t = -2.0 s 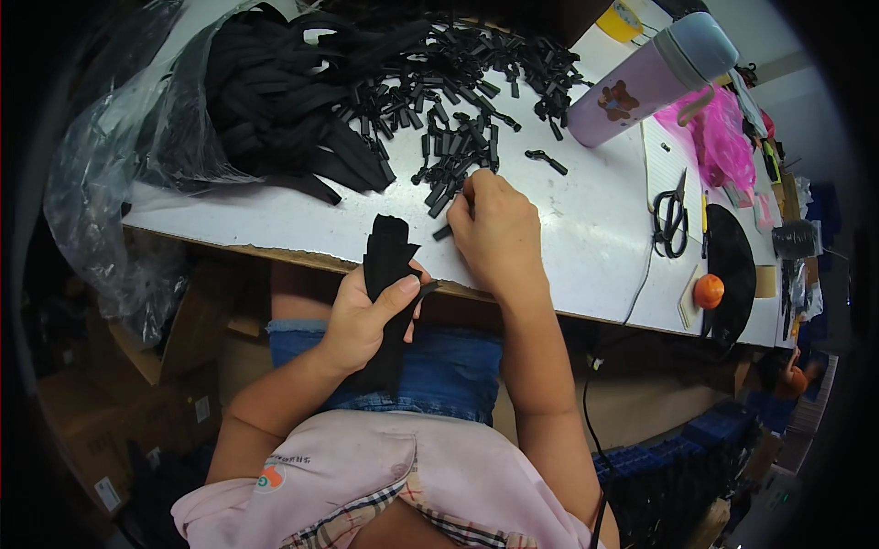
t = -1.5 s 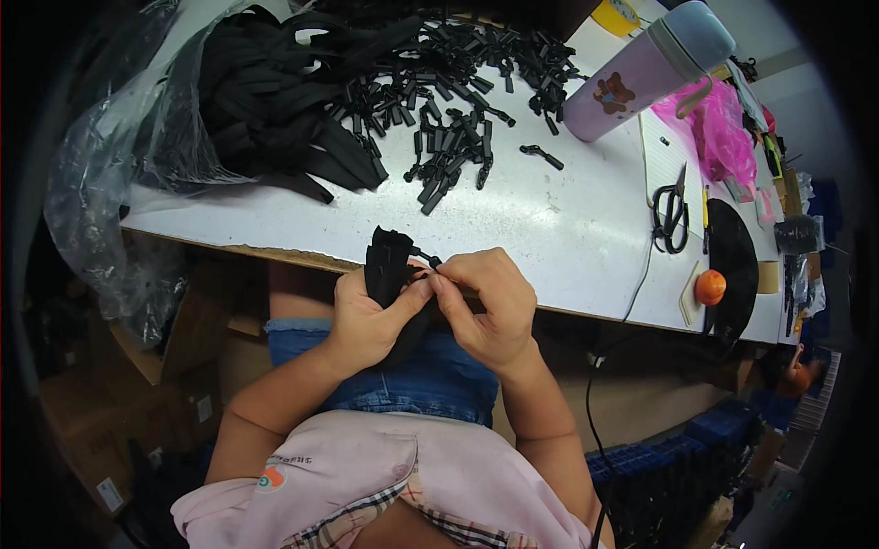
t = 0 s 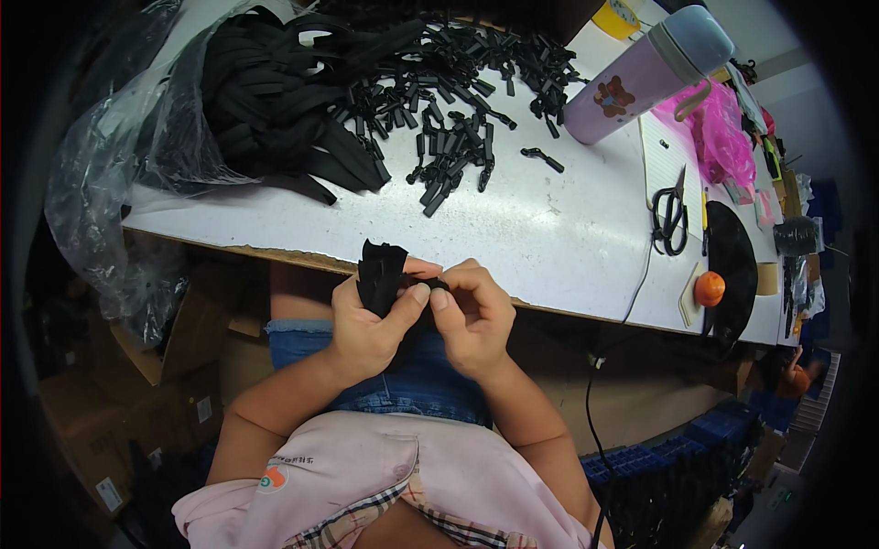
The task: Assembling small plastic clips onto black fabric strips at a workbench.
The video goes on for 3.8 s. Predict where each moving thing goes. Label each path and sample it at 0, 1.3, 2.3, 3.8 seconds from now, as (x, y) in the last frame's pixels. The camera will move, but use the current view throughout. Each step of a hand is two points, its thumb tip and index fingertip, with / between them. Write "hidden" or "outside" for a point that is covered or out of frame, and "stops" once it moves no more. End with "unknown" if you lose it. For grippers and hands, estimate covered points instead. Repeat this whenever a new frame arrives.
small bundle of black fabric strips: (382, 281) (390, 296) (324, 277) hidden
left hand: (423, 291)/(430, 273) (428, 307)/(429, 292) (342, 265)/(362, 294) (292, 148)/(313, 113)
right hand: (436, 292)/(442, 288) (437, 305)/(444, 290) (412, 301)/(418, 280) (438, 143)/(447, 115)

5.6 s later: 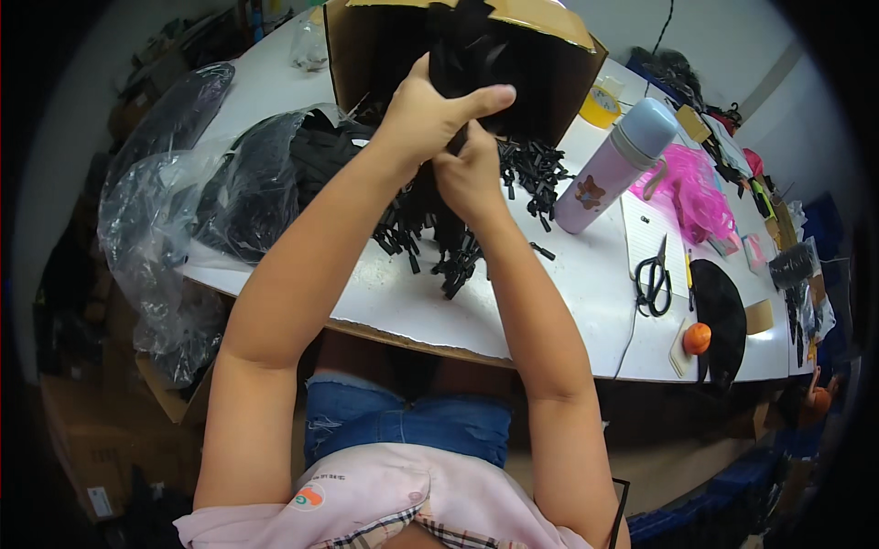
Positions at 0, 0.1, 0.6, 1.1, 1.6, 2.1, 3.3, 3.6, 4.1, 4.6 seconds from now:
large bundle of black fabric strips: (460, 96) (466, 147) (429, 188) (436, 196) (440, 198) (462, 218) (424, 182) (452, 182) (461, 210) (457, 184)
left hand: (488, 76)/(435, 67) (490, 115)/(471, 115) (427, 121)/(440, 126) (436, 148)/(437, 145) (451, 163)/(449, 144) (481, 232)/(480, 240) (453, 182)/(460, 182) (482, 179)/(478, 170) (485, 239)/(490, 234) (488, 198)/(473, 191)
right hand: (414, 139)/(438, 109) (443, 151)/(441, 154) (436, 224)/(435, 215) (498, 227)/(472, 212) (523, 235)/(502, 207) (466, 206)/(455, 213) (583, 160)/(571, 147) (499, 152)/(489, 132) (609, 140)/(585, 124) (560, 192)/(561, 163)

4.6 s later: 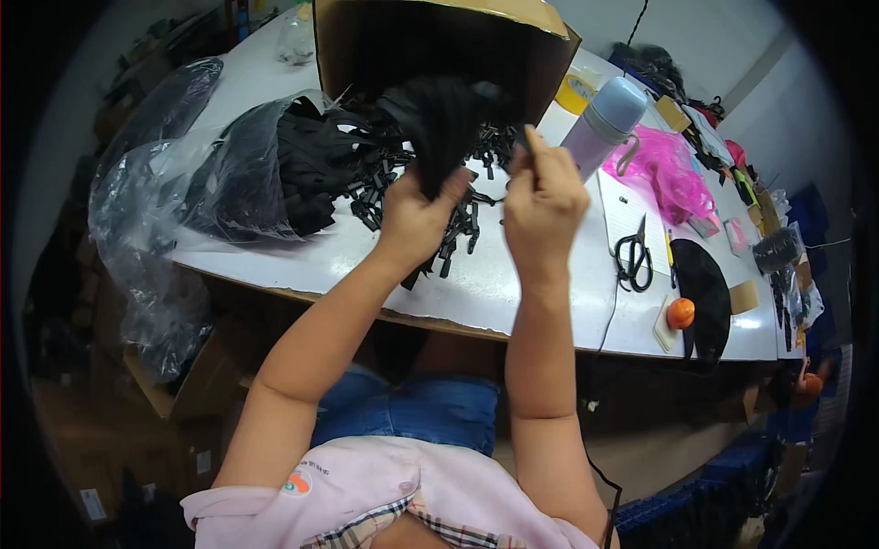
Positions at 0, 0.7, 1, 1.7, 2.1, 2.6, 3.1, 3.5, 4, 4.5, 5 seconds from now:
large bundle of black fabric strips: (437, 158) (452, 176) (443, 235) (432, 304) (413, 311) (405, 314) (399, 302) (404, 305) (349, 302) (306, 296) (357, 301)
pile of black plastic clips: (387, 189) (387, 189) (387, 189) (387, 189) (387, 189) (387, 189) (387, 189) (387, 189) (387, 189) (387, 189) (432, 181)
left hand: (465, 169)/(452, 166) (463, 222)/(468, 191) (465, 275)/(471, 267) (452, 345)/(462, 339) (439, 332)/(447, 327) (426, 323)/(437, 321) (413, 315)/(432, 307) (432, 330)/(438, 317) (393, 298)/(404, 310) (339, 295)/(339, 270) (386, 309)/(405, 312)
right hand: (534, 160)/(533, 134) (476, 176)/(480, 158) (467, 214)/(453, 196) (472, 230)/(446, 228) (440, 297)/(444, 266) (441, 300)/(432, 300) (454, 357)/(448, 338) (440, 307)/(447, 271) (489, 310)/(488, 282) (356, 282)/(348, 245) (396, 241)/(396, 198)

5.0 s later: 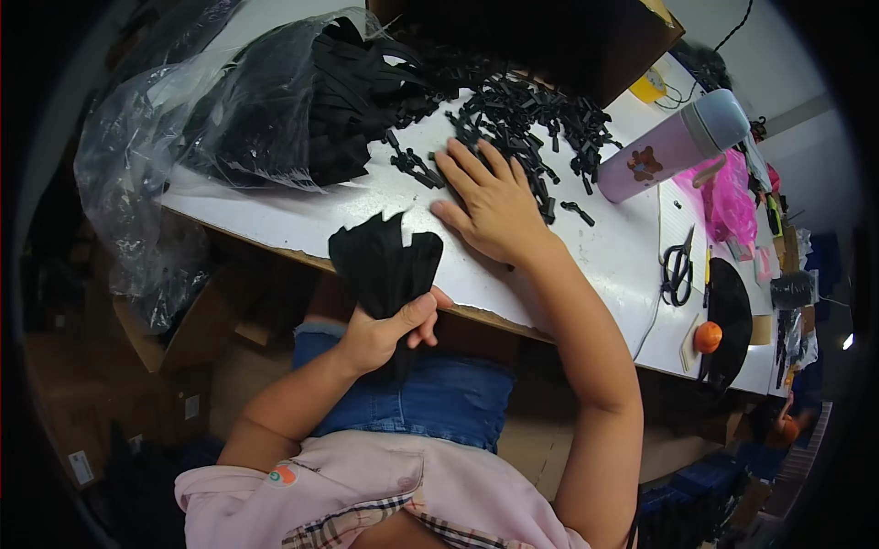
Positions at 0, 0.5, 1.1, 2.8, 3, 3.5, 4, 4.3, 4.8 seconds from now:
large bundle of black fabric strips: (387, 277) (427, 291) (407, 305) (432, 291) (419, 293) (423, 295) (417, 300) (418, 296) (409, 282)
black plastic clip: hidden hidden (464, 327) (486, 301) (488, 293) (484, 304) (480, 299) (477, 322) hidden
pile of black plastic clips: (501, 144) (526, 191) stops
left hand: (424, 293)/(443, 297) (457, 311)/(469, 320) (463, 334)/(462, 324) (471, 325)/(468, 303) (466, 314)/(467, 292) (469, 326)/(470, 306) (470, 325)/(479, 306) (466, 325)/(471, 314) (451, 313)/(453, 296)
right hand: (440, 206)/(446, 153) (492, 291)/(512, 250) (473, 339)/(470, 331) (495, 321)/(494, 311) (483, 321)/(489, 311) (485, 325)/(487, 322) (481, 329)/(480, 328) (477, 332)/(479, 327) (456, 337)/(468, 320)

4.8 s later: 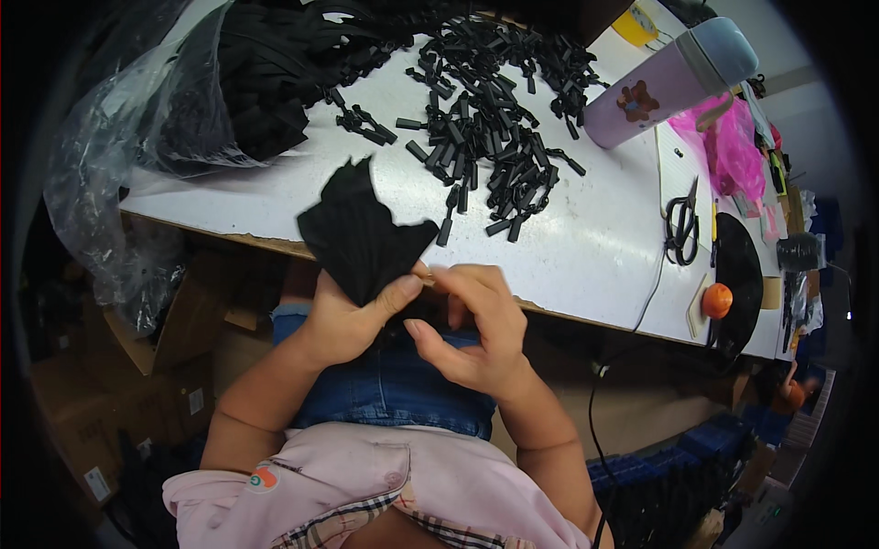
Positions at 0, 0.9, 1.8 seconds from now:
large bundle of black fabric strips: (363, 254) (375, 264) (384, 260)
black plastic clip: (500, 225) (496, 214) (449, 277)
left hand: (413, 286)/(415, 266) (415, 289)/(422, 274) (436, 294)/(438, 269)
right hand: (420, 313)/(431, 294) (495, 230)/(497, 213) (455, 292)/(462, 278)

